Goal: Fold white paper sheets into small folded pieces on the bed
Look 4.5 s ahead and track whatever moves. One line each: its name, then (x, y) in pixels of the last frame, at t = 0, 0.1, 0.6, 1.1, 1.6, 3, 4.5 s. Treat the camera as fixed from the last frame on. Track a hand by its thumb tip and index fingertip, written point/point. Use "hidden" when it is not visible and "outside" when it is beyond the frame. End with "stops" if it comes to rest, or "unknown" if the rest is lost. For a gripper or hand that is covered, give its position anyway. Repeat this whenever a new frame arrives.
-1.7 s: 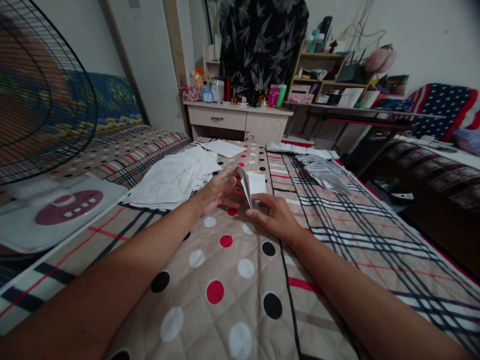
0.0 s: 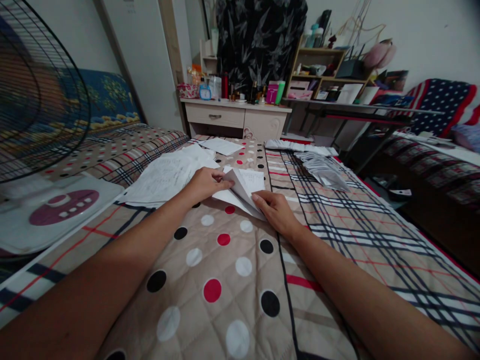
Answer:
white paper sheet: (248, 184) (248, 184) (255, 177) (268, 176) (274, 171) (289, 153) (252, 185)
printed white paper sheets: (236, 198) (236, 198) (237, 199) (238, 194) (236, 193) hidden (177, 173)
left hand: (234, 184)/(230, 179) (234, 184)/(230, 179) (235, 186)/(231, 166) (231, 184)/(222, 162) (230, 191)/(231, 185) unknown
right hand: (253, 196)/(250, 206) (253, 197)/(249, 204) (275, 186)/(272, 191) (298, 183)/(298, 182) (300, 183)/(298, 183) (303, 164)/(293, 159) (267, 191)/(270, 196)

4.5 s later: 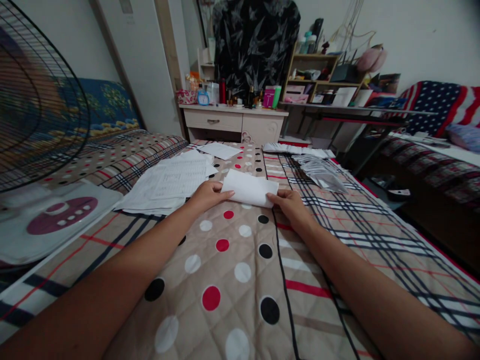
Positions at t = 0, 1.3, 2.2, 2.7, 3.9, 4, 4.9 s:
white paper sheet: (250, 189) (249, 191) (252, 197) stops
left hand: (236, 194)/(232, 195) (234, 182)/(230, 188) (234, 185)/(231, 186) (236, 186)/(233, 188) (231, 181)/(229, 181) stops
right hand: (265, 195)/(268, 200) (273, 189)/(273, 195) (274, 188)/(282, 196) (277, 187)/(284, 192) stops

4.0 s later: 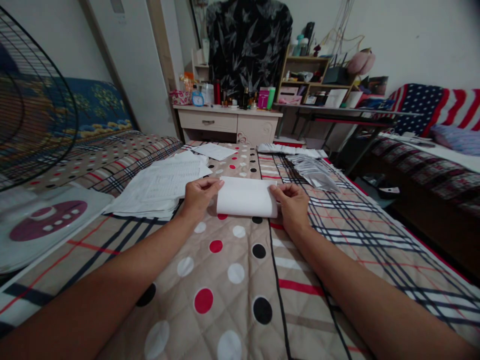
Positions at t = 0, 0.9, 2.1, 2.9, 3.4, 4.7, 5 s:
white paper sheet: (247, 197) (248, 199) (248, 198) (247, 199) (247, 199) (244, 207) (243, 207)
left hand: (224, 182)/(223, 183) (225, 183)/(223, 184) (225, 184)/(223, 185) (225, 183)/(221, 187) (225, 185)/(221, 187) (224, 194)/(225, 188) (224, 197)/(226, 192)
right hand: (272, 185)/(277, 191) (273, 185)/(279, 191) (275, 185)/(281, 192) (274, 186)/(280, 193) (274, 186)/(280, 192) (268, 196)/(270, 198) (267, 200)/(268, 200)

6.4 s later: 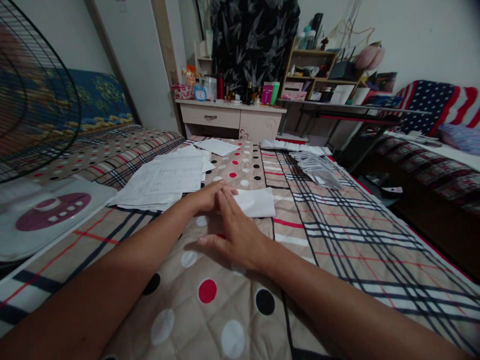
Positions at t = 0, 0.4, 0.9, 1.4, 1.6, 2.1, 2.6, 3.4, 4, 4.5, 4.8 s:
white paper sheet: (253, 203) (253, 202) (250, 204) (262, 182) (261, 179) (241, 164) (247, 165) (260, 165) (253, 164) (251, 162) (257, 167)
left hand: (232, 207)/(238, 198) (234, 213)/(238, 195) (235, 215)/(238, 195) (235, 180)/(233, 176) (252, 194)/(247, 191) (252, 184)/(249, 187) (257, 188)/(251, 190) (232, 179)/(234, 185) (248, 179)/(243, 196) (248, 177)/(244, 194) (251, 181)/(246, 198)
right hand: (202, 238)/(217, 189) (213, 251)/(236, 201) (261, 200)/(271, 180) (276, 183)/(280, 182) (280, 180)/(283, 180) (261, 178)/(263, 183) (255, 183)/(257, 194) (264, 181)/(269, 191) (261, 182)/(264, 196) (255, 182)/(253, 197) (257, 181)/(259, 202)

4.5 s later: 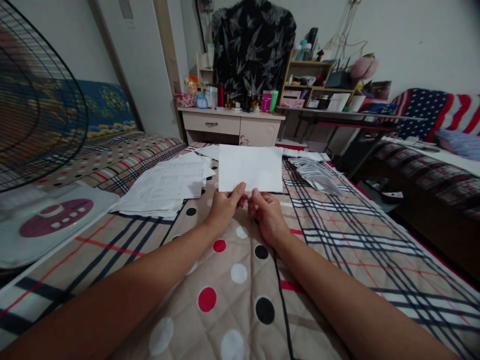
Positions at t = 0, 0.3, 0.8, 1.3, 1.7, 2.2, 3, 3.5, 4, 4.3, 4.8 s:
white paper sheet: (251, 169) (256, 174) (236, 167) (242, 173) (255, 175) (261, 174) (267, 206) (249, 184) (247, 187) (248, 192) (246, 187)
left hand: (247, 184)/(244, 200) (250, 188)/(245, 204) (235, 179)/(232, 195) (252, 191)/(246, 206) (239, 182)/(232, 202) (248, 191)/(242, 210) (250, 214)/(256, 184) (241, 199)/(245, 186) (246, 199)/(244, 195) (244, 199)/(236, 206) (241, 189)/(234, 199)
right hand: (254, 189)/(252, 203) (256, 188)/(258, 208) (279, 181)/(272, 196) (251, 192)/(248, 210) (264, 191)/(262, 208) (279, 186)/(278, 197) (278, 184)/(279, 194) (272, 190)/(275, 172) (260, 195)/(261, 203) (259, 200)/(264, 207) (253, 200)/(256, 197)

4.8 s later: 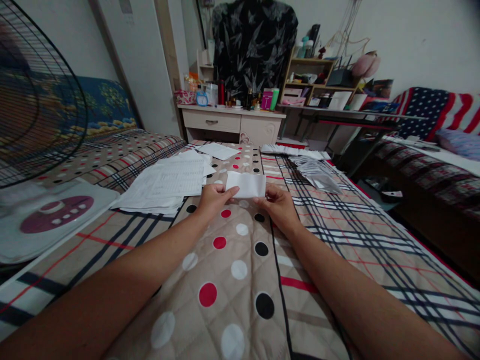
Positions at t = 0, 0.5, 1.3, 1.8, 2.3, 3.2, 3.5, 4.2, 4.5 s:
white paper sheet: (246, 185) (246, 188) (247, 196) (247, 197) (249, 198) stops
left hand: (241, 187)/(234, 196) (246, 193)/(239, 195) (241, 189)/(239, 193) (241, 188)/(238, 186) (242, 189)/(237, 191) (242, 189)/(236, 192) (243, 190)/(236, 193) (244, 190)/(237, 193) (241, 187)/(238, 187)
right hand: (254, 198)/(256, 195) (255, 195)/(256, 201) (262, 192)/(266, 195) (262, 193)/(267, 196) (264, 190)/(269, 195) (267, 188)/(274, 192) stops

